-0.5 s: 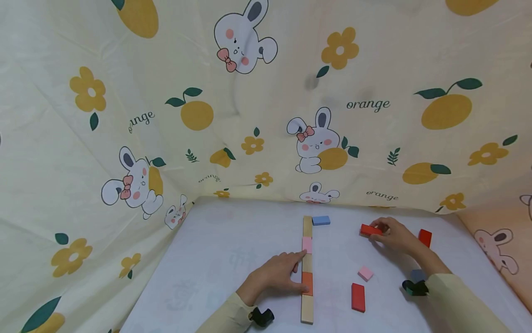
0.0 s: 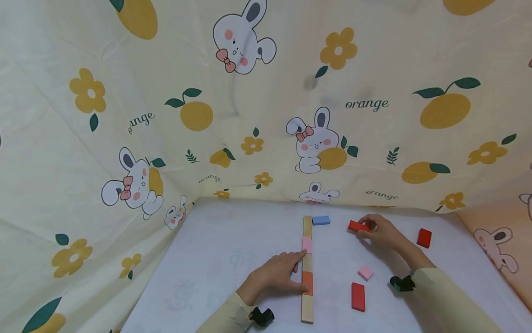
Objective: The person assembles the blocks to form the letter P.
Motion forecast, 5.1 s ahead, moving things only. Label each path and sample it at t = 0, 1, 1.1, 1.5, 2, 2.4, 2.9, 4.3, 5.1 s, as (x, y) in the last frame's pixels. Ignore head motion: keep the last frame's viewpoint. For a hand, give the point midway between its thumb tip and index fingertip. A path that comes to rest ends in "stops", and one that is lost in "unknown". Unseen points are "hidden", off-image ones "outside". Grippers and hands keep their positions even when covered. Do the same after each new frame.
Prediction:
red rectangular block: (359, 227) (344, 223) stops
right hand: (362, 229) (348, 224) (347, 223) (345, 223) (344, 224) (344, 223) (344, 223) (359, 242) (362, 283)

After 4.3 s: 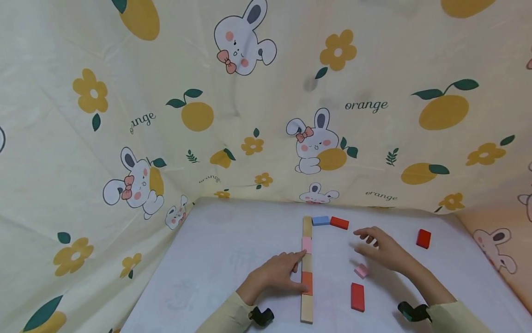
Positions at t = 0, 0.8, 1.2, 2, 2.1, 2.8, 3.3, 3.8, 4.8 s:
red rectangular block: (357, 297) (357, 297) (357, 297) (356, 295) (355, 292) (357, 255) (358, 242) (356, 238) (354, 236)
right hand: (358, 243) (362, 283) (363, 295) (361, 295) (360, 292) (361, 255) (364, 243) (362, 239) (360, 236)

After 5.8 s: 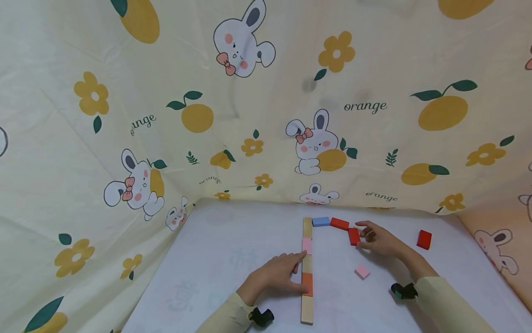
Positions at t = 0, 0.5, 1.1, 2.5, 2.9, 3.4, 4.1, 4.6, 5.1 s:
small pink square block: (362, 272) (362, 272) (362, 271) (355, 266) (344, 259) (330, 253) (318, 251) stops
right hand: (361, 236) (365, 248) (367, 268) (359, 266) (348, 261) (334, 255) (323, 253) stops

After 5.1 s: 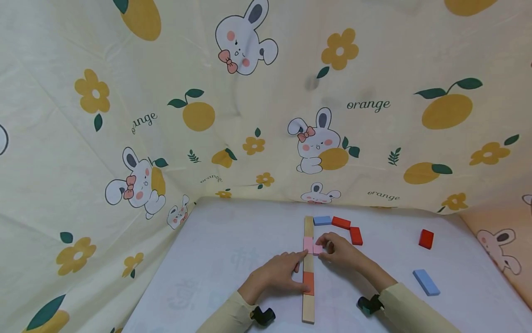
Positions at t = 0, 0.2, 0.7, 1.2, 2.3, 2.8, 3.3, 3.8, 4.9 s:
right hand: (322, 251) (322, 252) (324, 251) (342, 254) (404, 262) (423, 271) (425, 278) stops

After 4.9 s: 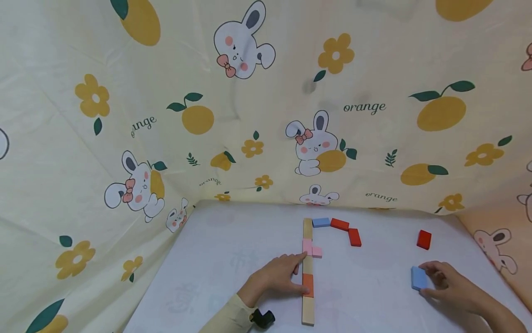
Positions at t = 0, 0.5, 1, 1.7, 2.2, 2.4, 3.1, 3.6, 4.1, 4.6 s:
blue rectangular block: (419, 278) (399, 262) (379, 253) (353, 249) (341, 249) (339, 250) (335, 251) stops
right hand: (423, 279) (405, 263) (384, 256) (357, 253) (346, 253) (343, 253) stops

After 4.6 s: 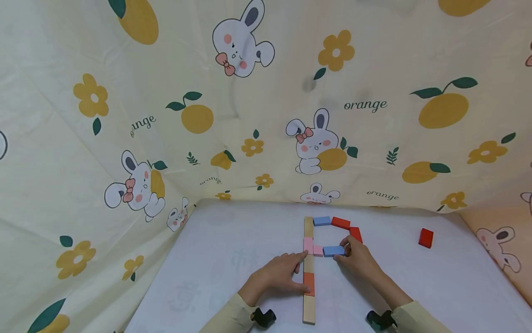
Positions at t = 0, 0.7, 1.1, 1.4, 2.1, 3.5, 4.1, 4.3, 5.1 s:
right hand: (342, 252) (342, 252) (342, 251) (349, 249) (391, 242) (430, 234) (428, 236) (428, 237) (429, 241)

